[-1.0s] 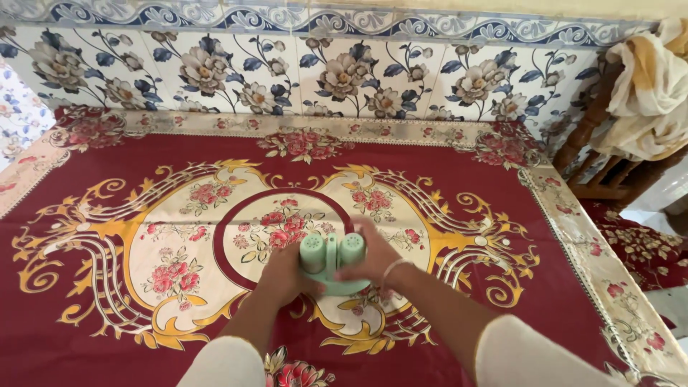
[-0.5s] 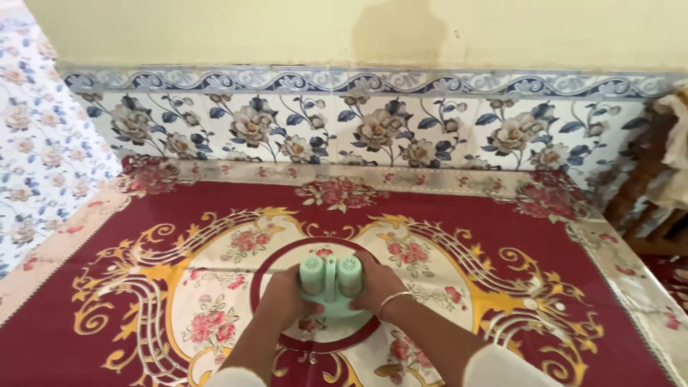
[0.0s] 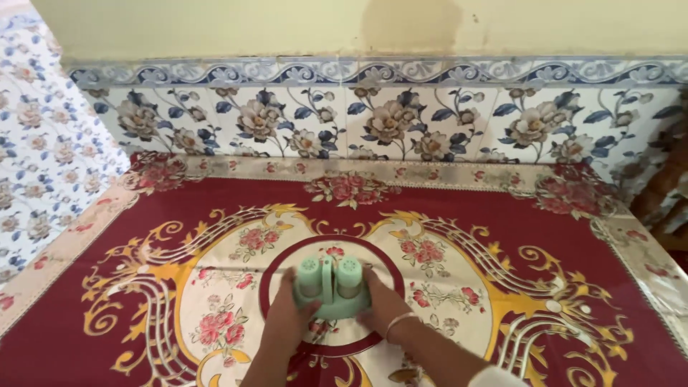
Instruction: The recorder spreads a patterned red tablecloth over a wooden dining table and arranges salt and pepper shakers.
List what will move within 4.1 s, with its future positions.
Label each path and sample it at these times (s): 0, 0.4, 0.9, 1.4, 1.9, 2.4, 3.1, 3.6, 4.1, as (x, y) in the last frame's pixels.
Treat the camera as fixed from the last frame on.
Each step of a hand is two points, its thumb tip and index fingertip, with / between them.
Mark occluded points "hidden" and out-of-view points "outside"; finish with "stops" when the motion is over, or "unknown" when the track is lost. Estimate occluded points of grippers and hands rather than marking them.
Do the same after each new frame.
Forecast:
mint green salt and pepper shaker set in holder: (330, 287) (332, 315) stops
left hand: (320, 305)/(296, 271) (355, 358)/(350, 345) outside/(428, 381) outside outside (419, 381)/(417, 374) outside unknown
right hand: (358, 317)/(365, 268) (395, 374)/(395, 327) outside outside outside outside outside unknown

